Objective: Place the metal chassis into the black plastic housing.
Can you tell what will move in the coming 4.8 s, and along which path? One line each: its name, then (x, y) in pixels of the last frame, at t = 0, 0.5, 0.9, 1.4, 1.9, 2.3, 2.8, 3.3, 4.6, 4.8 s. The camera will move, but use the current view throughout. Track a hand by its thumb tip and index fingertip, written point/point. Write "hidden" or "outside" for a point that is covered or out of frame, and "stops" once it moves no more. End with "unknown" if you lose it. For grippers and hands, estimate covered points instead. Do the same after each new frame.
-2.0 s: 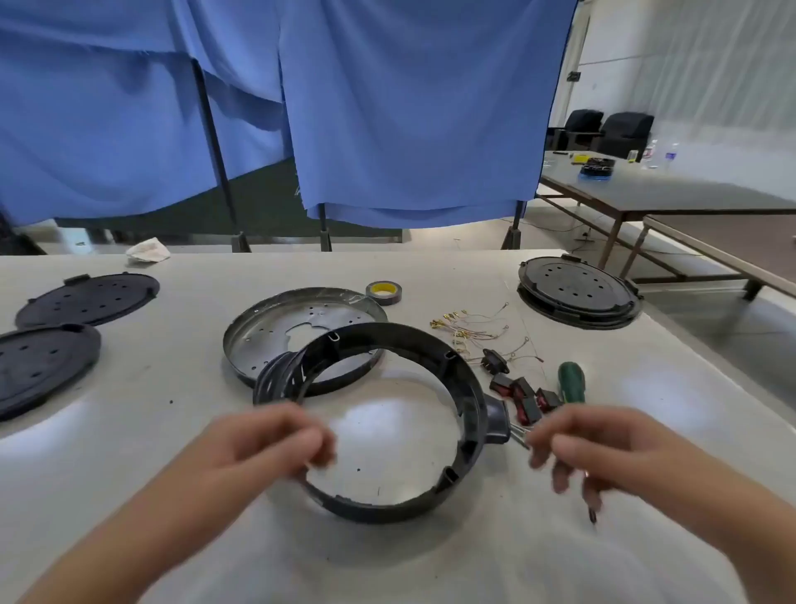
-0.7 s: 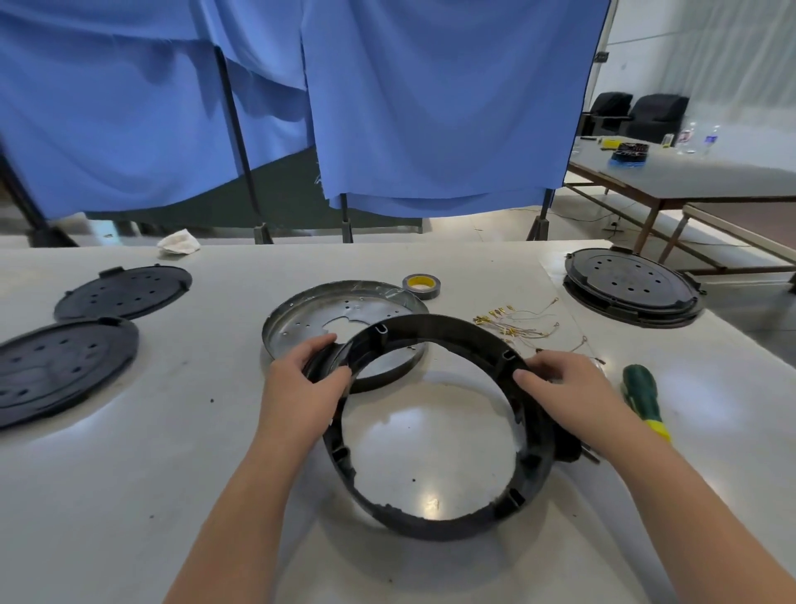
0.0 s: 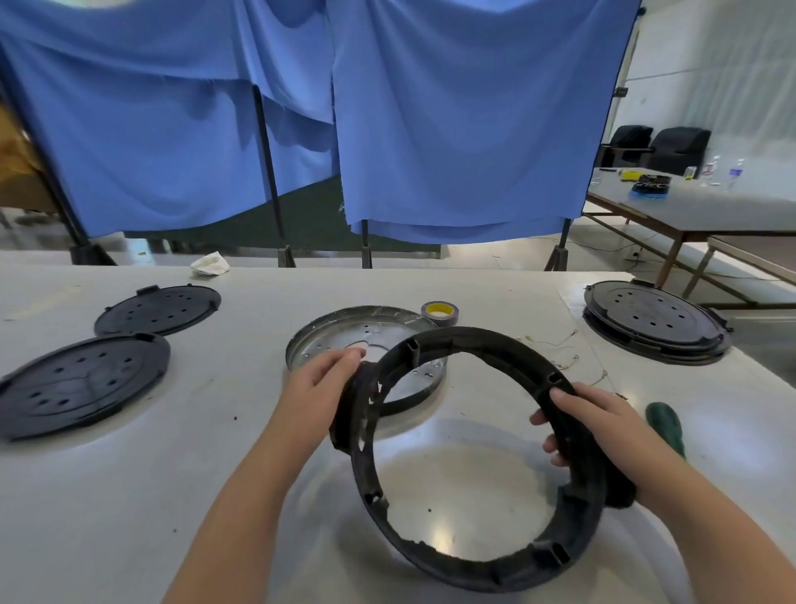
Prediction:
black plastic ring housing: (479, 458) (495, 456) (492, 458) (468, 472) (466, 499) stops
round metal chassis: (366, 356) (364, 355) (361, 344) (372, 295) (429, 355) (477, 419) (471, 431) (470, 424) stops
left hand: (354, 353)/(371, 350) (347, 410)/(356, 418) (350, 384)/(364, 389) (360, 364)/(362, 366) (426, 410)/(430, 407) (450, 433)/(449, 440) (366, 413)/(361, 374) (353, 396)/(367, 377) (355, 403)/(365, 371) (351, 410)/(362, 379)
right hand: (547, 394)/(534, 397) (557, 396)/(545, 415) (558, 399)/(545, 414) (530, 405)/(529, 416) (527, 400)/(510, 353) (534, 498)/(542, 502) (528, 543)/(534, 541) (550, 409)/(547, 380) (578, 364)/(580, 392) (574, 370)/(581, 400)

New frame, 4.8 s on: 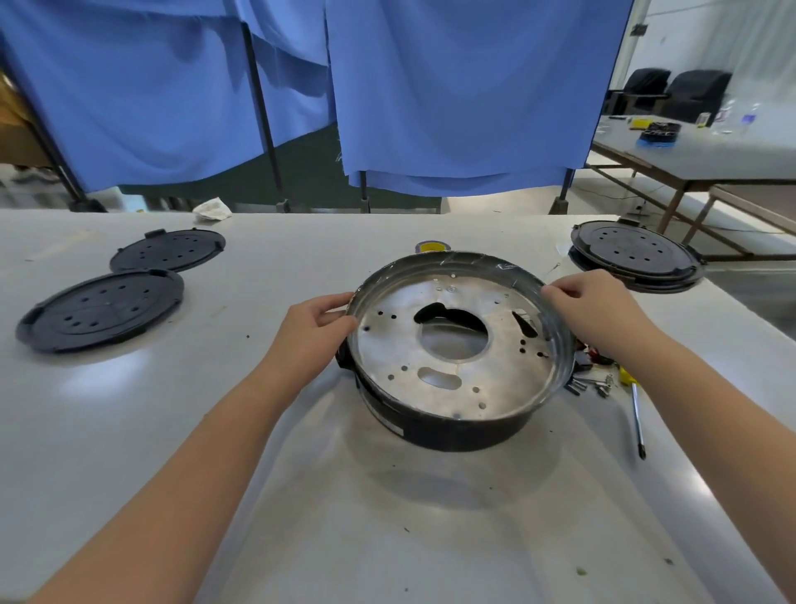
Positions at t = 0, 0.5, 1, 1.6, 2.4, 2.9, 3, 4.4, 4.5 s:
round metal chassis: (456, 336) (454, 337) (453, 351) (449, 350) (446, 344) (446, 341) (446, 342) (449, 350) (448, 350)
left hand: (350, 322)/(358, 296) (353, 298)/(363, 284) (349, 310)/(374, 299) (349, 309)/(369, 295) (352, 301)/(373, 294) (353, 300)/(355, 310) (357, 301)/(347, 307) (355, 306)/(373, 306) (354, 307)/(372, 304)
right hand: (546, 286)/(552, 313) (554, 314)/(569, 322) (560, 324)/(574, 340) (555, 323)/(565, 338) (543, 325)/(555, 338) (543, 325)/(545, 329) (542, 321)/(548, 327) (540, 320)/(548, 334) (540, 320)/(546, 336)

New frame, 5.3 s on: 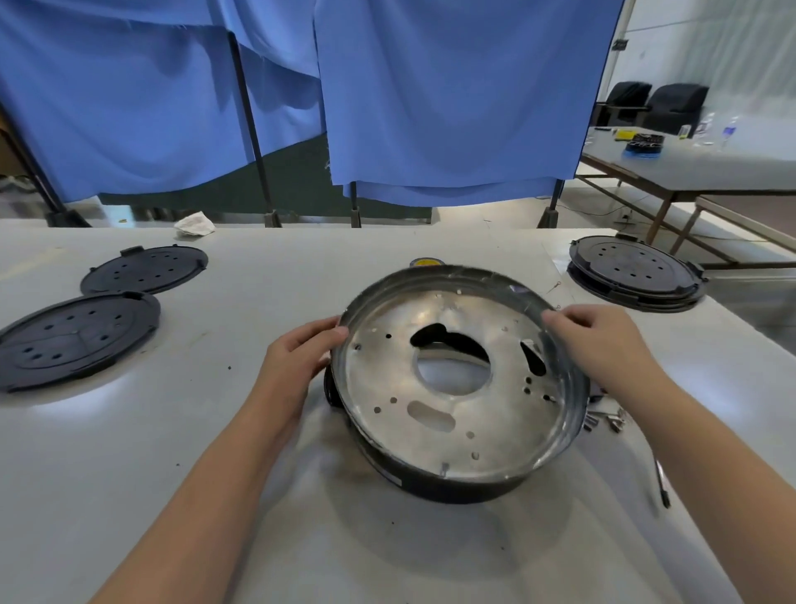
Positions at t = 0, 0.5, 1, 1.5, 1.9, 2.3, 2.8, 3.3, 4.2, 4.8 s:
round metal chassis: (456, 371) (451, 350) (452, 348) (480, 285) (466, 276) (454, 282) (473, 331) (465, 335) (453, 348) (455, 376)
left hand: (345, 331)/(352, 320) (336, 323)/(344, 317) (327, 312)/(340, 315) (331, 297)/(355, 306) (406, 358)/(395, 340) (376, 353)/(374, 331) (364, 346)/(367, 345) (358, 362)/(353, 377) (352, 346)/(353, 373) (350, 375)/(333, 402)
right hand: (541, 310)/(543, 342) (530, 250)/(522, 272) (518, 327)/(514, 317) (560, 318)/(544, 306) (543, 319)/(534, 303) (561, 309)/(537, 314) (577, 280)/(559, 292) (561, 275)/(544, 276) (534, 290)/(530, 296) (535, 327)/(536, 340)

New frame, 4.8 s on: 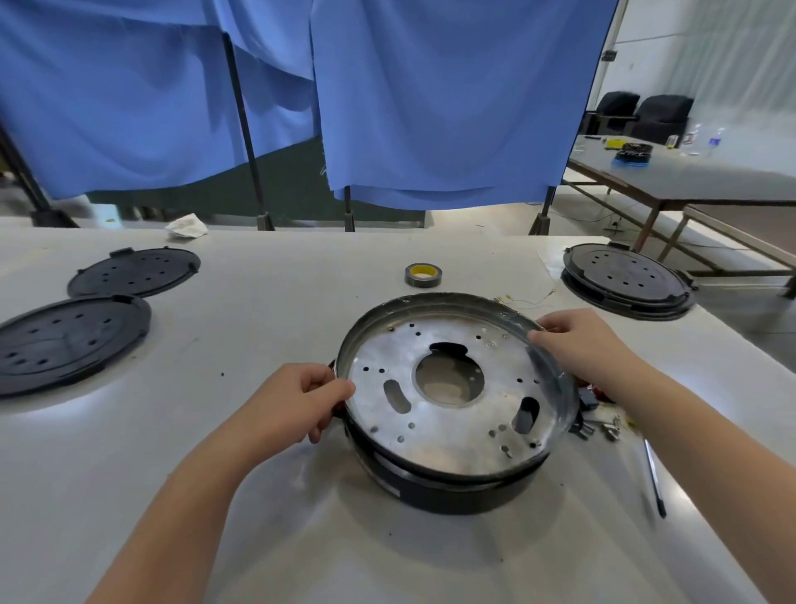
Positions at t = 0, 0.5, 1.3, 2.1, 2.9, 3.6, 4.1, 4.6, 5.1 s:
left hand: (348, 382)/(331, 411) (341, 385)/(325, 412) (342, 364)/(335, 401) (343, 377)/(340, 410) (355, 353)/(340, 397) (353, 389)/(337, 420) (334, 335)/(305, 346) (344, 364)/(343, 339) (361, 376)/(363, 364)
right hand: (532, 335)/(533, 348) (530, 333)/(523, 340) (539, 334)/(531, 346) (537, 333)/(525, 347) (534, 337)/(538, 348) (533, 332)/(536, 346) (519, 361)/(520, 369) (521, 461)/(524, 439) (515, 411)/(526, 401)

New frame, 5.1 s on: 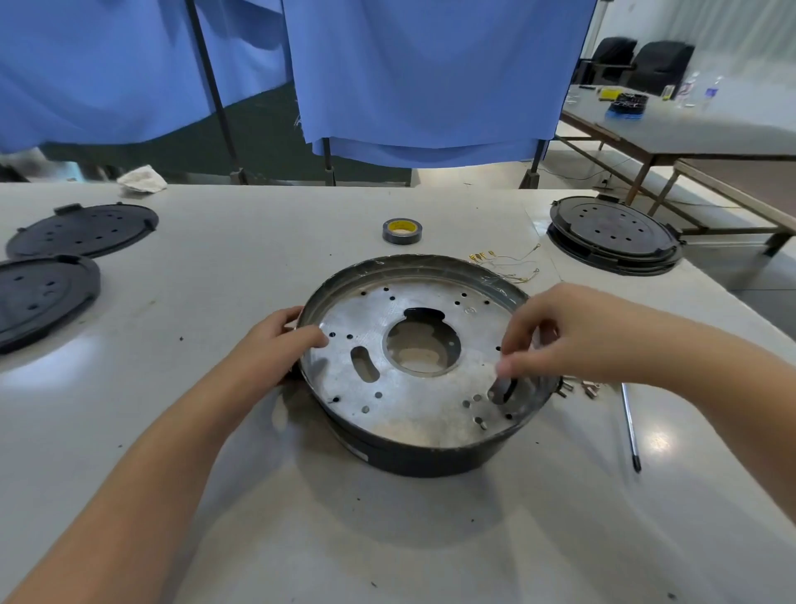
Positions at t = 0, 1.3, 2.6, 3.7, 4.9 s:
black plastic ring housing: (420, 403) (414, 331) (411, 317) (415, 315) (420, 327)
round metal chassis: (425, 350) (412, 307) (411, 297) (416, 299) (426, 311)
left hand: (328, 338)/(332, 325) (330, 344)/(303, 272) (320, 332)/(286, 259) (326, 331)/(286, 250) (344, 336)/(303, 276)
right hand: (491, 371)/(503, 360) (491, 298)/(519, 247) (497, 299)/(532, 232) (501, 302)/(534, 252) (497, 300)/(512, 254)

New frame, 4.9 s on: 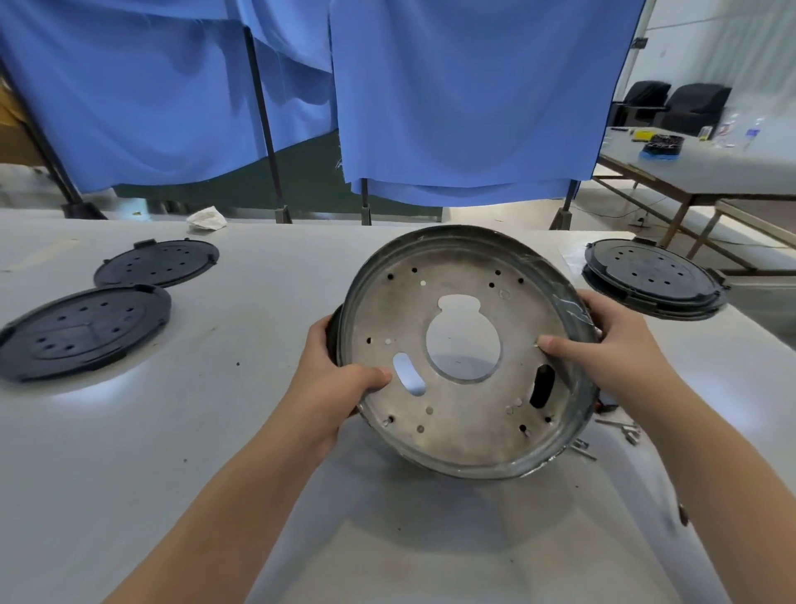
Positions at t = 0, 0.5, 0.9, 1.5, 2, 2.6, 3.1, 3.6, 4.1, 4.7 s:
black plastic ring housing: (460, 364) (461, 363) (448, 360) (461, 341) (469, 334) (448, 329) (440, 328) (438, 323) (465, 311) (467, 302)
round metal chassis: (466, 349) (467, 345) (450, 344) (473, 323) (477, 318) (453, 315) (445, 311) (442, 309) (449, 298) (446, 290)
left hand: (387, 369)/(353, 312) (387, 367)/(346, 307) (373, 376)/(344, 325) (391, 348)/(378, 326) (410, 383)/(415, 374) (396, 385)/(396, 362) (392, 383)/(392, 362) (395, 384)/(403, 368) (416, 387)/(423, 372) (423, 386)/(433, 368)
right hand: (534, 341)/(549, 297) (533, 346)/(563, 299) (499, 425)/(503, 375) (511, 405)/(507, 370) (525, 390)/(526, 355) (552, 323)/(530, 332) (621, 428)/(602, 413) (645, 427)/(628, 426) (499, 391)/(487, 381) (489, 387)/(472, 369)

